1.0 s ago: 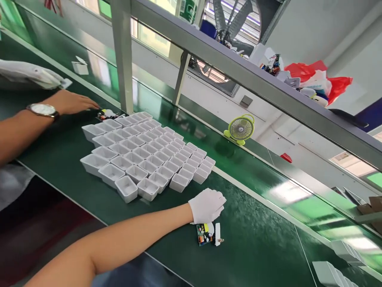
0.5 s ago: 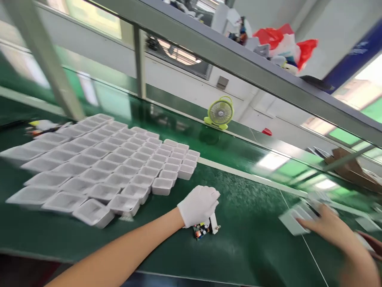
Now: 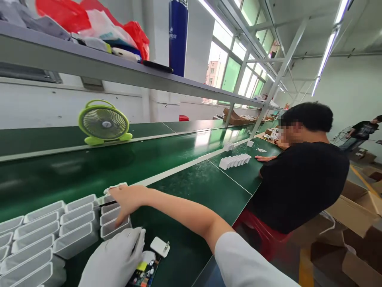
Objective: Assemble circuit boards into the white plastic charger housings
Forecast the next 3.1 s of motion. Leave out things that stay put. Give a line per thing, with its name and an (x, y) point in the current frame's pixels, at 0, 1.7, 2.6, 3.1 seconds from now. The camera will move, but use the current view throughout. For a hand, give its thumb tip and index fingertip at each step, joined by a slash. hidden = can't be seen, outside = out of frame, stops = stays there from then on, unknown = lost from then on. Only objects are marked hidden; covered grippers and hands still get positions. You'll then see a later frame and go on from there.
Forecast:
metal tweezers: (109, 204) (222, 156) (155, 171) (165, 238)
short row of white housings: (113, 214) (109, 206) stops
long row of white housings: (235, 161) (211, 167) (153, 191) (149, 188)
white charger housing: (224, 164) (202, 173) (147, 222) (149, 224)
circuit board with plug cap: (149, 265) (149, 265) (149, 265) (147, 257)
left hand: (131, 238)/(140, 238) (143, 221)/(148, 219) (147, 228)/(144, 212) (142, 234)/(140, 242)
right hand: (106, 233)/(107, 201) (218, 157)/(220, 155) (151, 173)/(153, 172) (165, 254)/(172, 238)

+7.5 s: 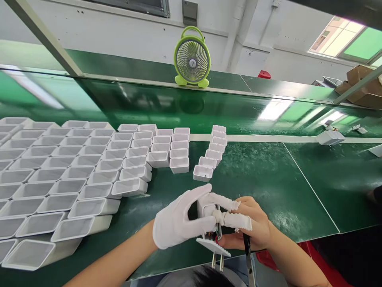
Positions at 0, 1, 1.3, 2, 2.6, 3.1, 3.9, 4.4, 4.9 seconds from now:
metal tweezers: (248, 255) (243, 250) (246, 185) (262, 208) (251, 234) (248, 232) (249, 217) (223, 210) (229, 227)
white charger housing: (207, 209) (205, 219) (203, 211) (199, 195) (201, 198) (204, 200) (202, 199) (208, 245) (209, 214)
circuit board with plug cap: (215, 235) (210, 238) (205, 217) (196, 185) (197, 187) (200, 190) (199, 189) (213, 225) (197, 217)
left hand: (214, 218)/(224, 191) (208, 216)/(216, 207) unknown
right hand: (220, 243)/(214, 221) (213, 245)/(211, 215) (232, 201)/(226, 196) (231, 201)/(229, 202) (218, 214)/(207, 211) (219, 211)/(209, 215) (219, 211)/(209, 208) (222, 221)/(213, 215) (208, 218)/(209, 208)

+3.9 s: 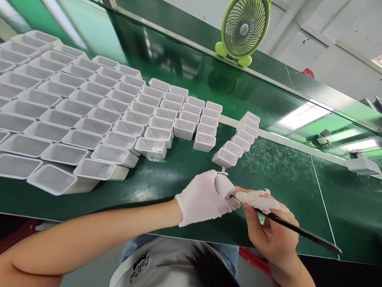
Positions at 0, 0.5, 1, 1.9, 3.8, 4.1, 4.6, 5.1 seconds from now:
metal tweezers: (286, 225) (256, 208) (260, 226) (278, 234) (263, 247) (276, 246) (306, 244) (290, 242)
white charger housing: (224, 187) (231, 235) (239, 206) (226, 176) (228, 178) (228, 179) (235, 194) (234, 195)
circuit board with plug cap: (223, 175) (239, 218) (226, 205) (217, 177) (217, 181) (215, 178) (220, 185) (221, 188)
left hand: (239, 201)/(227, 196) (237, 243)/(242, 213) (249, 216)/(245, 182) (235, 176)/(228, 167) (234, 182)/(229, 169) (237, 174)/(230, 173) (243, 197)/(240, 187) (250, 206)/(240, 190)
right hand: (243, 205)/(239, 200) (261, 220)/(238, 207) (238, 210)/(238, 200) (253, 208)/(263, 205) (250, 213)/(234, 202) unknown

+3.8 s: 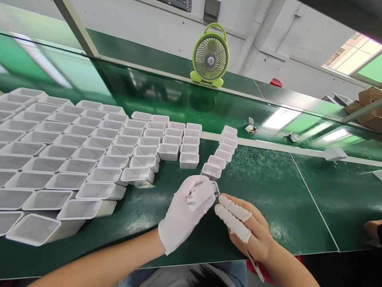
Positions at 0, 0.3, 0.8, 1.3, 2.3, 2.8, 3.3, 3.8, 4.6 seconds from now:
metal tweezers: (246, 251) (255, 247) (275, 238) (265, 239) (268, 233) (283, 234) (300, 228) (277, 219) (273, 224)
white charger housing: (211, 191) (210, 191) (216, 204) (216, 206) (218, 209) (219, 210) stops
circuit board with plug cap: (201, 195) (197, 193) (202, 199) (203, 202) (204, 204) (204, 209) (205, 213) stops
left hand: (215, 193)/(211, 181) (215, 186)/(213, 185) (222, 206)/(222, 196) (228, 213)/(222, 200) (228, 217)/(224, 199) unknown

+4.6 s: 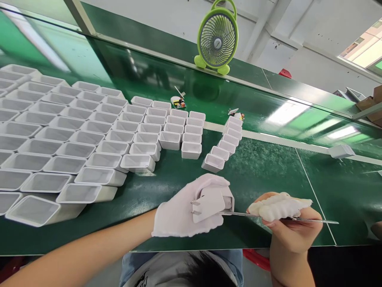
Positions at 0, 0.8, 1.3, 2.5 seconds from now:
metal tweezers: (281, 218) (284, 218) (292, 228) (242, 106)
white charger housing: (224, 203) (224, 202) (225, 201) (200, 163)
left hand: (226, 212)/(228, 193) (229, 211)/(229, 194) (226, 221)/(227, 192) (202, 168)/(200, 159)
right hand: (262, 217)/(267, 216) (263, 214)/(269, 212) (267, 220)/(283, 222) (213, 105)/(216, 99)

